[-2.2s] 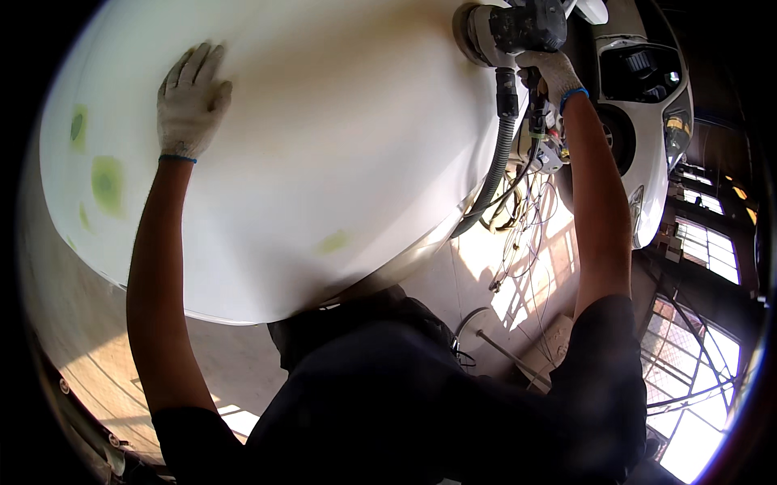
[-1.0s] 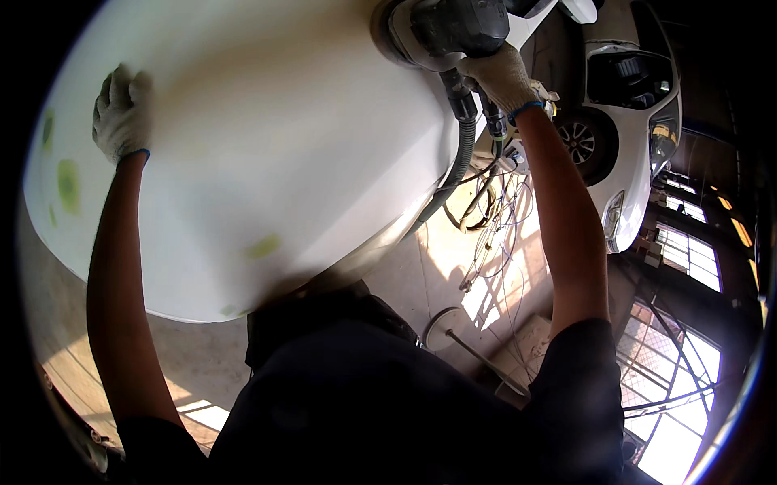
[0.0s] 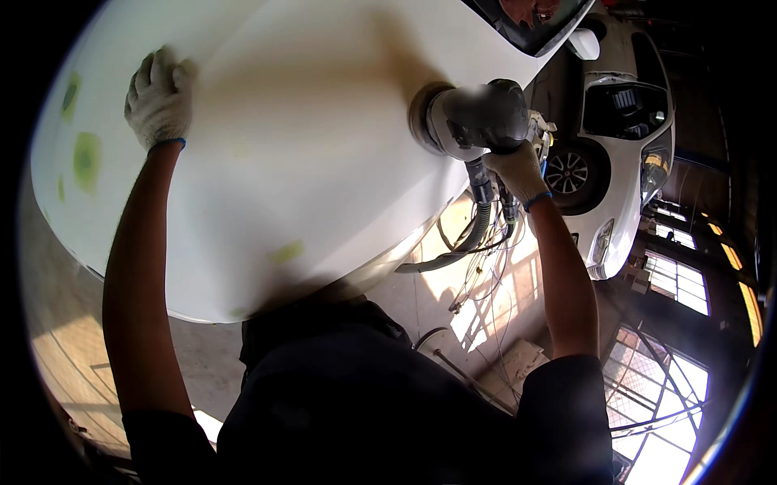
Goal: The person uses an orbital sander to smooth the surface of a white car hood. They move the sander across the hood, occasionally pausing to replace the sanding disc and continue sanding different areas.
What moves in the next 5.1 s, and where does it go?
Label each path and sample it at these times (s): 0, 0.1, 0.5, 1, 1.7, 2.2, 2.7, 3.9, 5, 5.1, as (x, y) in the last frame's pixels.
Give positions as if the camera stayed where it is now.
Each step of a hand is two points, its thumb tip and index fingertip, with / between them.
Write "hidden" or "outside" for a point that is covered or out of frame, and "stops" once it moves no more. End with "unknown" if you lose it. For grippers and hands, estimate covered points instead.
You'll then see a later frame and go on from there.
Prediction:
grey orbital sander: (471, 119) (481, 114) (482, 118) (483, 115) (504, 110) (519, 96) (470, 38) (497, 111) (477, 138) (490, 119)
right hand: (489, 154)/(493, 154) (492, 151)/(496, 151) (494, 151)/(497, 153) (495, 150)/(497, 150) (505, 142)/(507, 145) (518, 123)/(518, 126) (473, 72)/(480, 79) (505, 142)/(507, 147) (492, 172)/(495, 174) (498, 154)/(501, 159)

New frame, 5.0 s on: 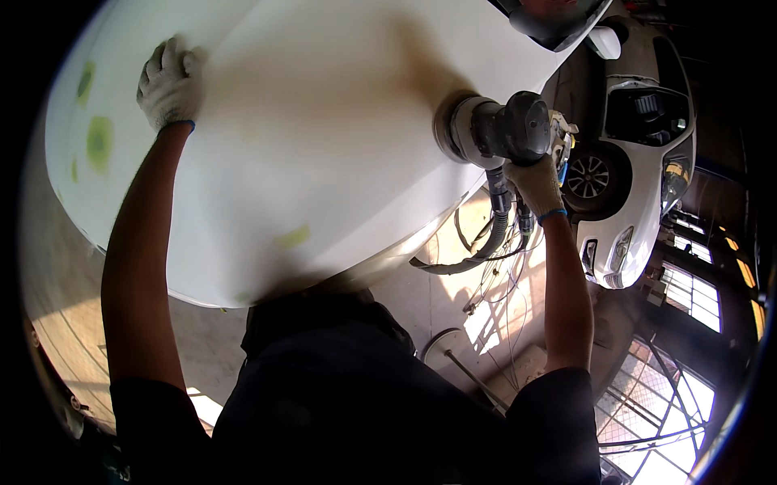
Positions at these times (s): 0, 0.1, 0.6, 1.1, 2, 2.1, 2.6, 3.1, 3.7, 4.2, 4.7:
grey orbital sander: (494, 129) (507, 109) (467, 129) (516, 104) (480, 113) (443, 147) (425, 143) (547, 84) (498, 107) (511, 188) (513, 258)
left hand: (188, 52)/(173, 35) (189, 51)/(174, 33) (192, 51)/(175, 35) (196, 52)/(177, 36) (192, 52)/(175, 36) (189, 56)/(176, 37) (191, 56)/(175, 38) (187, 59)/(173, 39) (195, 57)/(177, 38) (363, 179)/(353, 129) (468, 124)/(470, 80)
right hand: (509, 164)/(512, 166) (515, 146)/(518, 151) (487, 171)/(492, 164) (524, 139)/(526, 145) (498, 154)/(501, 149) (469, 188)/(473, 169) (455, 182)/(459, 147) (546, 110)/(547, 115) (514, 145)/(517, 153) (520, 220)/(523, 220) (512, 287)/(514, 287)

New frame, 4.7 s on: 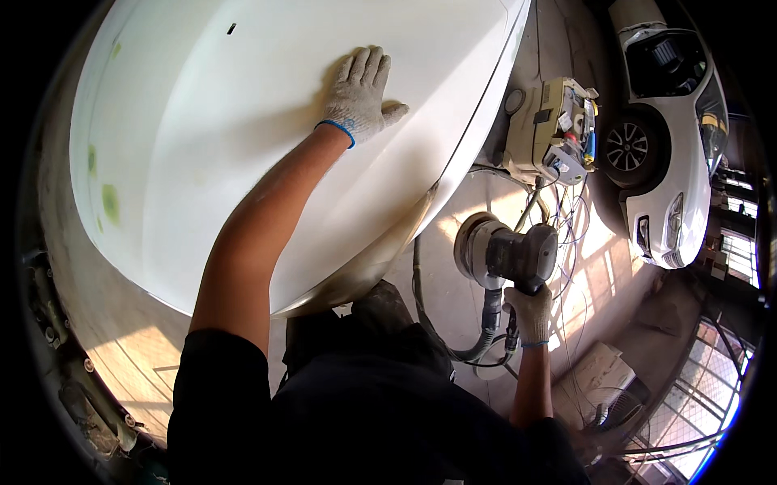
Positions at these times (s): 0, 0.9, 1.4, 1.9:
grey orbital sander: (506, 253) (362, 255) (249, 310) (263, 280)
left hand: (400, 107)/(383, 59) (272, 301)/(250, 272) (205, 313)/(201, 300) (210, 313)/(210, 307)
right hand: (509, 290)/(513, 290) (377, 299)/(392, 281) (265, 345)/(272, 315) (268, 317)/(283, 297)

